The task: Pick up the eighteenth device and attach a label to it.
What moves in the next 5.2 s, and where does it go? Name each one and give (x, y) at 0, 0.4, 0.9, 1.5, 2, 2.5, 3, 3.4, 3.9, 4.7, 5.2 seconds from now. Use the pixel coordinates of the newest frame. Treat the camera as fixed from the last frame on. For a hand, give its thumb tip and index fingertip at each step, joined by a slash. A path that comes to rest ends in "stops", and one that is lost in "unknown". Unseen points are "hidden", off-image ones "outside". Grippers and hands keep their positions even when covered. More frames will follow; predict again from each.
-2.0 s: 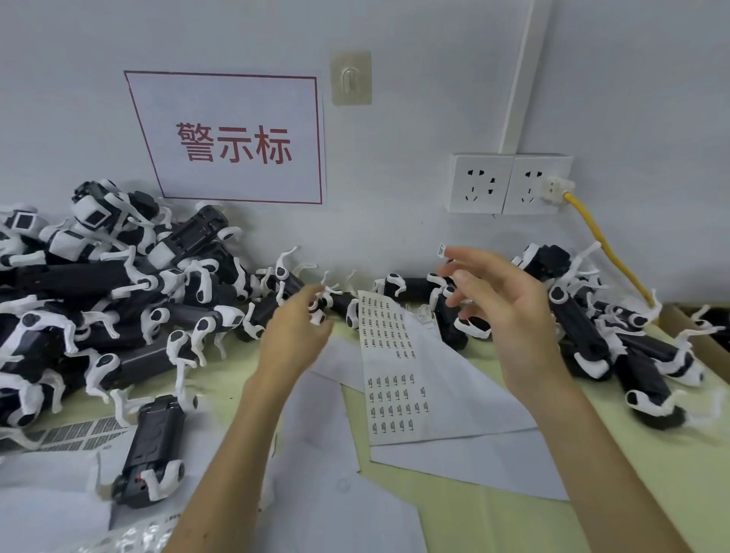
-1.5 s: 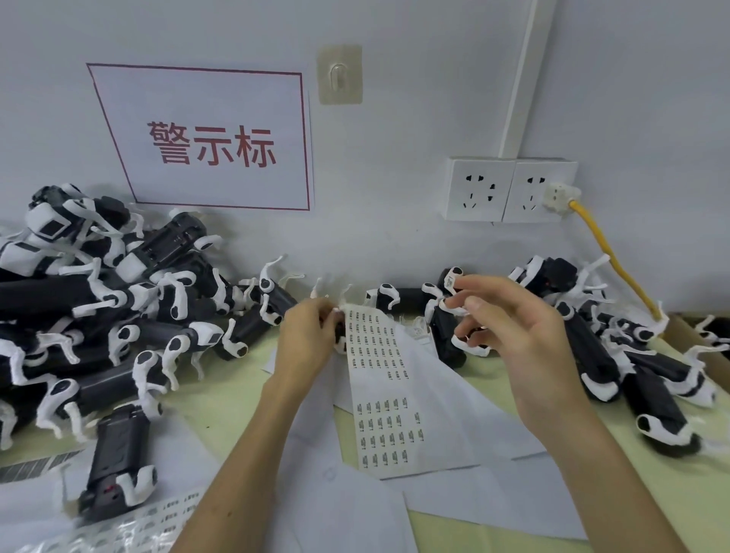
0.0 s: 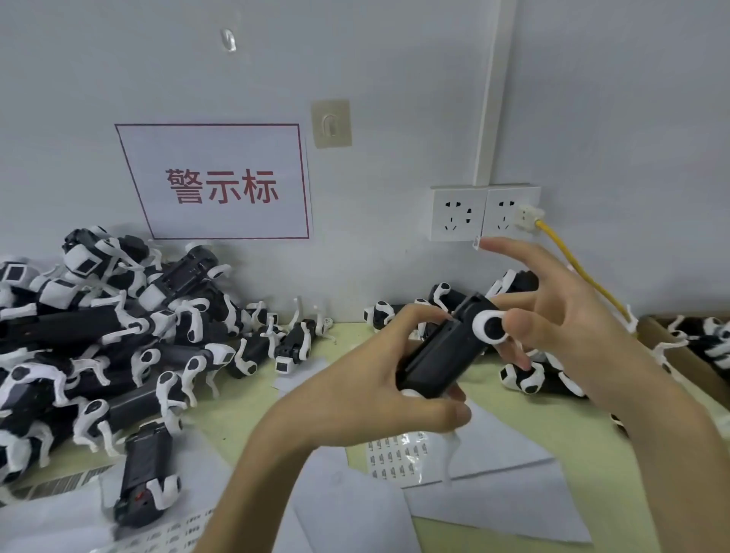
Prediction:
black device with white legs: (448, 348) (402, 313) (386, 299) (397, 302) (395, 302) (394, 303) (395, 304) (394, 304) (397, 307) (414, 325) (404, 330)
small white label: (476, 243) (453, 263) (426, 288) (421, 284) (420, 284) (419, 285) (420, 287) (420, 290) (411, 285) (429, 305) hidden
left hand: (460, 408)/(460, 324) (420, 300)/(443, 322) (366, 275)/(400, 295) (391, 294)/(394, 258) (392, 292)/(378, 251) (396, 294)/(377, 250) (400, 295)/(378, 248) (399, 297)/(378, 244) (384, 284)/(408, 270) (401, 294)/(434, 271) (421, 301)/(436, 316)
right hand: (507, 317)/(476, 235) (526, 237)/(511, 220) (440, 293)/(430, 291) (427, 281)/(424, 280) (424, 279)/(423, 285) (424, 281)/(427, 287) (422, 284)/(426, 294) (428, 296)/(422, 286) (430, 278)/(418, 311) (432, 298)/(447, 332) (416, 309)/(435, 348)

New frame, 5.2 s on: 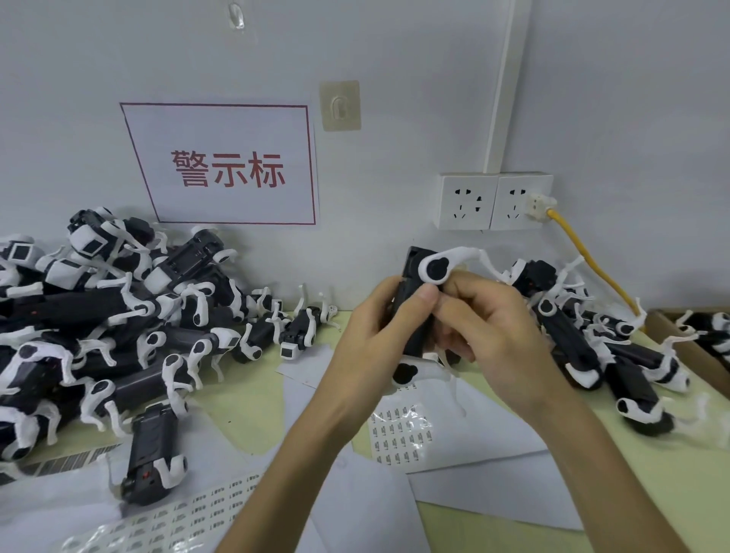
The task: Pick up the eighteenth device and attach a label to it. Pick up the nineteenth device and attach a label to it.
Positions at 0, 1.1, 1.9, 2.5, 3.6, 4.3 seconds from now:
black device with white legs: (415, 314) (399, 322) (390, 331) (407, 392) hidden hidden
label sheet with white backing paper: (433, 414) (433, 414) (433, 414) (433, 414) (433, 414) (442, 349)
left hand: (433, 285)/(448, 301) (389, 320)/(397, 323) (412, 310)/(405, 315) (432, 363)/(423, 319) (321, 371)/(319, 335) (374, 335)/(378, 341)
right hand: (428, 293)/(447, 332) (403, 310)/(424, 333) (432, 303)/(449, 329) (457, 366)/(426, 345) (444, 361)/(444, 344) (475, 316)/(465, 307)

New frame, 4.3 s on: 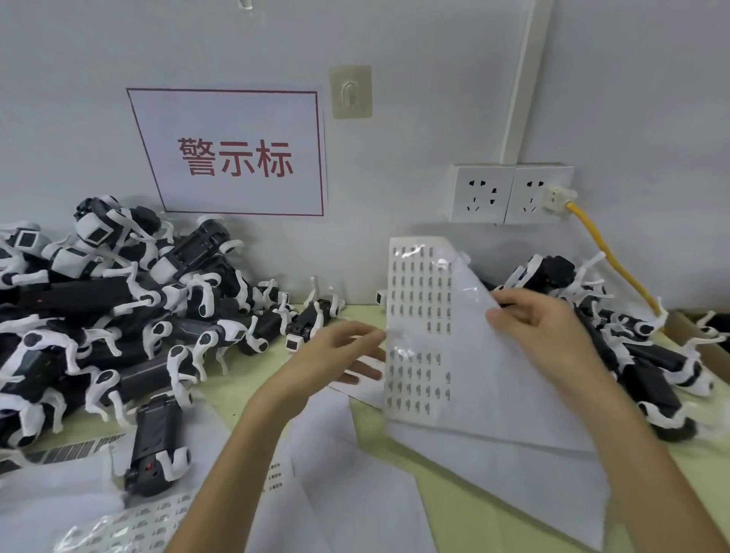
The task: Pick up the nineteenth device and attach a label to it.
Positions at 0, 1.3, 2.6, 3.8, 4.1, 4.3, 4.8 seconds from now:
label sheet with white backing paper: (456, 348) (425, 334) (415, 332) (440, 406) stops
small white label: hidden hidden (419, 313) (419, 272) (426, 287) (436, 293) (437, 293)
left hand: (382, 331)/(387, 337) (415, 309)/(416, 310) (403, 296)/(414, 306) (410, 274)/(414, 278) (415, 288)/(422, 293) (420, 293)/(425, 294) (360, 302)/(365, 294)
right hand: (488, 313)/(478, 303) (424, 317)/(428, 306) (423, 317)/(423, 314) (454, 300)/(427, 281) (448, 286)/(446, 275) (438, 298)/(441, 289) (443, 300)/(449, 299)

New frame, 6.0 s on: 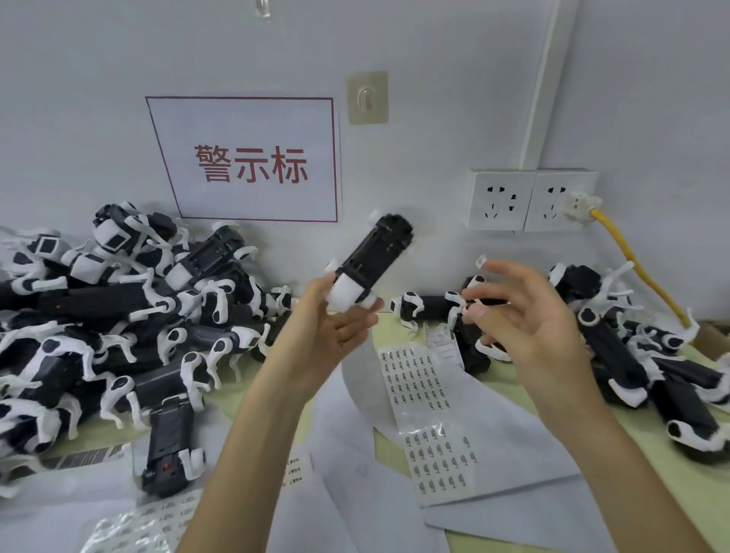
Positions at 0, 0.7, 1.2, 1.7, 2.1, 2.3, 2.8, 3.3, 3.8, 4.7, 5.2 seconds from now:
black device with white legs: (371, 260) (451, 317) (458, 339) (429, 314) (421, 303) (430, 304) (437, 300) (444, 302) (444, 299) (445, 298) (448, 319)
small white label: (480, 261) (524, 238) (505, 252) (523, 238) (463, 287) (460, 289) (465, 289) (466, 289) (466, 288) (468, 289) (456, 297)
left hand: (341, 277)/(367, 284) (401, 314)/(417, 369) (473, 390)/(472, 311) (457, 357)/(454, 310) (474, 331)/(429, 264) (434, 296)/(425, 254) (441, 303)/(408, 247) (463, 309)/(410, 235) (467, 307)/(412, 232) (464, 308)/(408, 232) (443, 305)/(458, 268)
right hand: (470, 306)/(481, 264) (490, 300)/(515, 239) (503, 304)/(502, 251) (520, 263)/(520, 241) (464, 293)/(469, 294) (466, 289)/(461, 293) (470, 282)/(469, 289) (470, 282)/(469, 289) (471, 281)/(468, 289) (471, 282)/(471, 292) (467, 290)/(465, 329)

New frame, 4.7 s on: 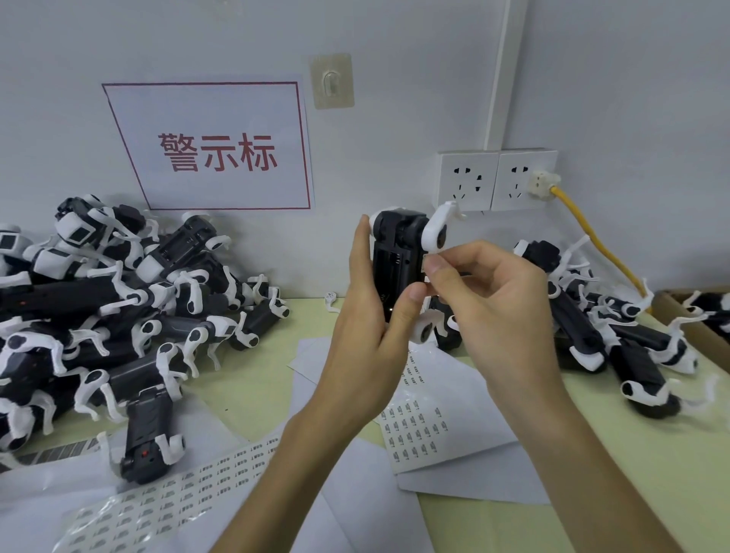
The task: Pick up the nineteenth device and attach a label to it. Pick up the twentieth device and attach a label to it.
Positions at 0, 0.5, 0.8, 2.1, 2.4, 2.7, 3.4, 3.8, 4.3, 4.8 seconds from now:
black device with white legs: (400, 271) (405, 292) (413, 296) (397, 310) (393, 308) (380, 306) (377, 355) (537, 242) hidden hidden
black device with white legs: (260, 320) (260, 320) (260, 320) (260, 320) (260, 320) (260, 320) (260, 320) (257, 309) (264, 320) (329, 361)
small white label: (425, 263) (417, 272) hidden hidden hidden hidden (392, 350) hidden hidden hidden
left hand: (421, 281)/(368, 211) (404, 280)/(418, 245) (425, 287)/(439, 251) (407, 285)/(425, 281) (407, 280)/(427, 281) (388, 279)/(399, 265) (364, 285)/(376, 276) (284, 303)/(277, 291) (266, 338)/(259, 313) (303, 305)/(310, 305)
right hand: (429, 256)/(428, 266) (425, 264)/(426, 302) (424, 268)/(445, 309) (413, 278)/(426, 319) (406, 279)/(419, 320) (401, 296)/(406, 311) (424, 361)/(402, 318) (586, 266)/(580, 258) (652, 233)/(618, 219) (448, 382)/(444, 365)

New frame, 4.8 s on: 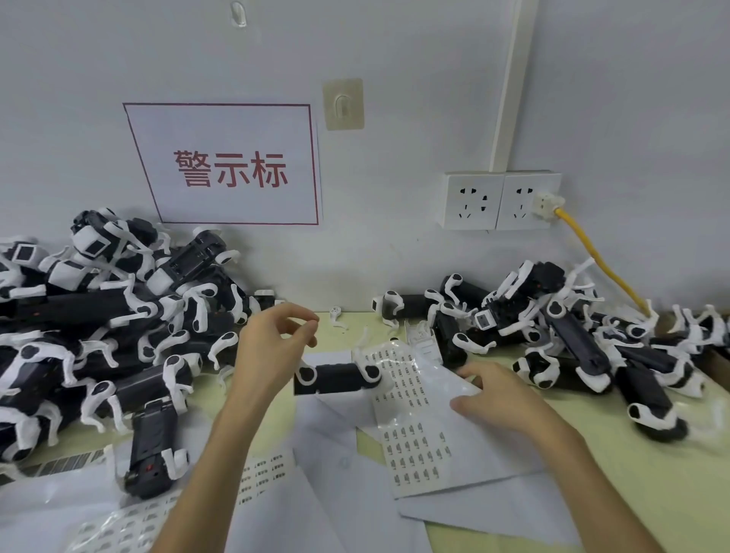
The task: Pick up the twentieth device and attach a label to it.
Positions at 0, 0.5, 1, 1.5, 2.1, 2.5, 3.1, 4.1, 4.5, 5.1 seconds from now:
black device with white legs: (336, 377) (329, 376) (299, 389) (299, 389) (299, 389) (299, 389) (299, 389) (299, 389) (299, 389) hidden
label sheet with white backing paper: (439, 420) (469, 328) (432, 334) (400, 323) (401, 331) (400, 330) (409, 325) (457, 442) stops
small white label: hidden hidden hidden hidden (406, 313) (407, 310) (417, 308) (402, 283) (419, 302) (425, 322)
left hand: (311, 320)/(318, 321) (324, 346)/(330, 348) (403, 312)/(408, 310) (388, 290)/(397, 297) (401, 304)/(402, 301) (401, 302)/(399, 299) (401, 315)/(402, 303) (399, 285)/(407, 292) (410, 304)/(420, 310) (379, 303)/(392, 302)
right hand: (453, 401)/(449, 383) (509, 302)/(498, 299) (469, 300)/(472, 266) (396, 325)/(398, 301) (404, 316)/(411, 319) (404, 314)/(406, 309) (417, 314)/(424, 314) (437, 297)/(406, 285) (440, 288)/(431, 276) (429, 324)/(437, 330)

